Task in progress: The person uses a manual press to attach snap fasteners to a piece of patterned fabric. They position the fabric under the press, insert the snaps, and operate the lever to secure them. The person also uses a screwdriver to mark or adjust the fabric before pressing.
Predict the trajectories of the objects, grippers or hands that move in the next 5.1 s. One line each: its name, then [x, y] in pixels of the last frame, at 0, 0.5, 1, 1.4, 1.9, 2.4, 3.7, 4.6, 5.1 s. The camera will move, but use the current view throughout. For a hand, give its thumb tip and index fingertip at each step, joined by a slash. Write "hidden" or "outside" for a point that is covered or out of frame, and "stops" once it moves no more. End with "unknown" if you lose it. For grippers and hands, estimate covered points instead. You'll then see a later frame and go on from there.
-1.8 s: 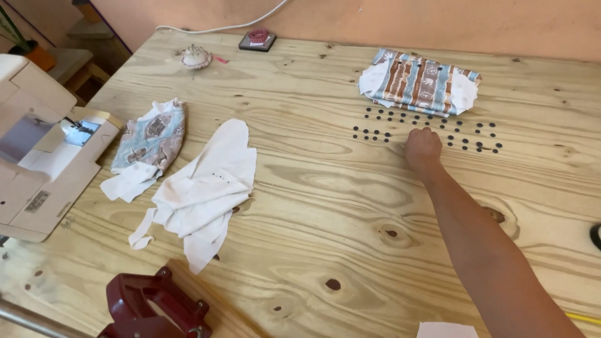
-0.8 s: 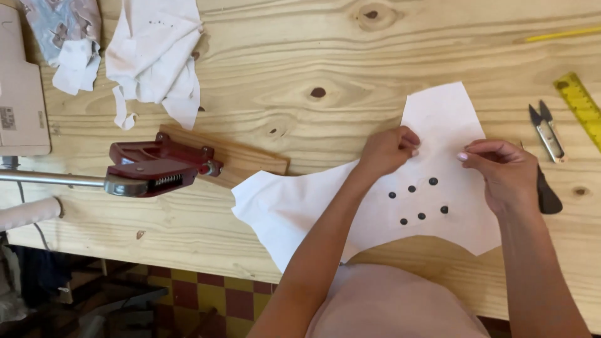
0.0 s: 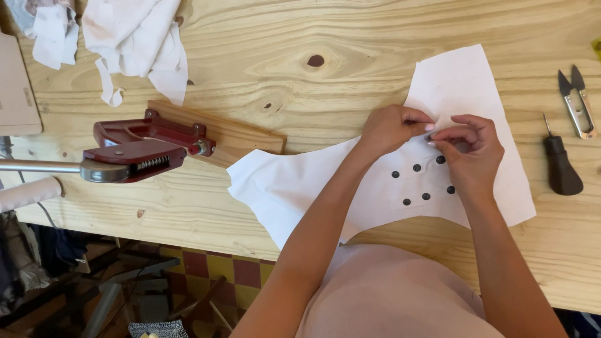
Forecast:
patterned fabric piece with white backing: [401, 174] [401, 175] [403, 175] [401, 175] [404, 175] [404, 174] [408, 182] [410, 217] [412, 235]
black snap cap: [429, 139] [430, 135] [432, 134] hidden hidden hidden [440, 145] [444, 162] [428, 172]
left hand: [432, 127]/[432, 127] [433, 127]/[431, 132] [428, 134]/[431, 128] [422, 138]/[431, 135] [421, 138]/[427, 136] [417, 136]/[424, 138] [432, 136]/[429, 130] [440, 170]/[429, 154] [426, 173]/[418, 163]
right hand: [432, 139]/[456, 121] [432, 135]/[461, 120] [437, 135]/[460, 120] [442, 138]/[447, 108] [436, 141]/[440, 148] [438, 140]/[438, 145] [446, 144]/[462, 145] [452, 154]/[460, 155] [434, 171]/[441, 157]

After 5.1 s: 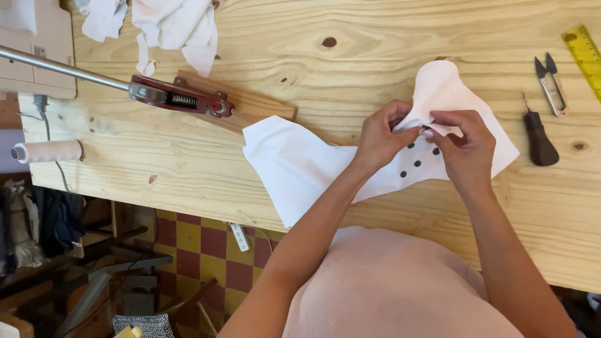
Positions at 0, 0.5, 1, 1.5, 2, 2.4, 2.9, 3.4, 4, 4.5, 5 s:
patterned fabric piece with white backing: [406, 158] [400, 171] [411, 205] [432, 200] [463, 215] [456, 261] [473, 296] [477, 302] outside [487, 288] [459, 241]
black snap cap: [423, 131] hidden hidden hidden hidden hidden hidden hidden hidden hidden [455, 231]
left hand: [421, 130]/[415, 121] [421, 132]/[412, 131] [441, 181]/[432, 171] [463, 244]/[444, 189] [417, 227]/[448, 254] outside/[485, 331] [463, 330]/outside outside [461, 320]/outside [448, 295]/[473, 310] [450, 252]/[446, 247]
right hand: [428, 131]/[435, 115] [448, 155]/[441, 167] [467, 178]/[505, 189] [461, 200]/[525, 201] [452, 224]/[515, 203] [488, 282]/[508, 287] outside outside outside/[523, 336] [501, 261]/[517, 241] [478, 216]/[485, 178]

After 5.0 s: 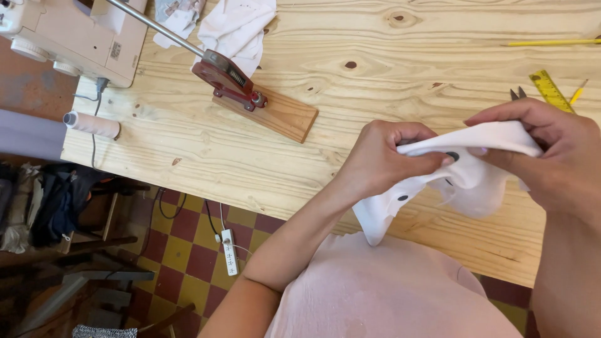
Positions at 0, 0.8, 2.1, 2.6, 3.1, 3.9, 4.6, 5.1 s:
patterned fabric piece with white backing: [455, 164] [451, 167] [374, 64] hidden hidden [386, 79] [392, 105] [393, 120]
black snap socket: hidden hidden outside outside outside [420, 93] [421, 107] [414, 100]
left hand: [448, 160]/[445, 159] [445, 183]/[444, 160] [384, 67]/[376, 62] unknown
right hand: [470, 152]/[475, 121] [507, 152]/[471, 152] outside outside outside [434, 110]/[437, 93] [440, 113]/[437, 88] [434, 100]/[432, 79]

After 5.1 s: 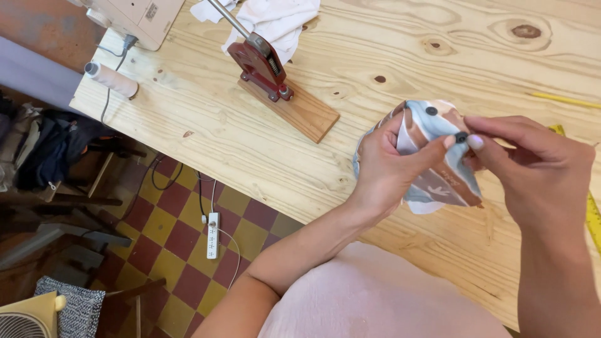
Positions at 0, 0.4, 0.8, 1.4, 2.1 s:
patterned fabric piece with white backing: [430, 150] [393, 138] [342, 140] [263, 118] [250, 108]
black snap socket: [461, 137] [423, 119] [351, 119] [237, 96] [275, 86]
left hand: [450, 138]/[442, 130] [409, 134]/[404, 120] [351, 139]/[351, 112] [259, 138]/[236, 123] [188, 120]/[195, 123]
right hand: [472, 139]/[476, 120] [384, 190]/[423, 135] [368, 124]/[370, 126] [284, 111]/[291, 107] [316, 138]/[318, 91]

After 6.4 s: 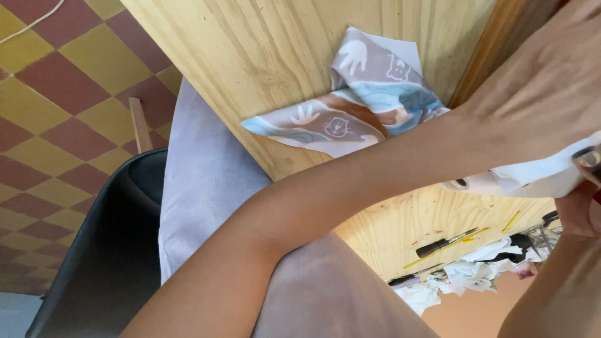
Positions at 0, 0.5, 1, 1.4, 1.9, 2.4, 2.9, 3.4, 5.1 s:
patterned fabric piece with white backing: hidden [402, 109] [412, 99] [408, 107] [412, 100] [409, 100] [406, 101] [407, 105] [406, 148]

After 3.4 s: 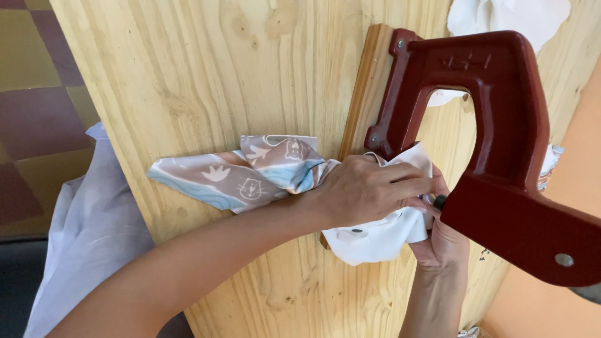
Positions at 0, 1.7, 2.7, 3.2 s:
patterned fabric piece with white backing: [305, 175] [307, 197] [382, 201] [374, 216]
left hand: [425, 204]/[430, 186] [409, 205]/[411, 191] [391, 184]/[398, 170] [395, 193]/[399, 179]

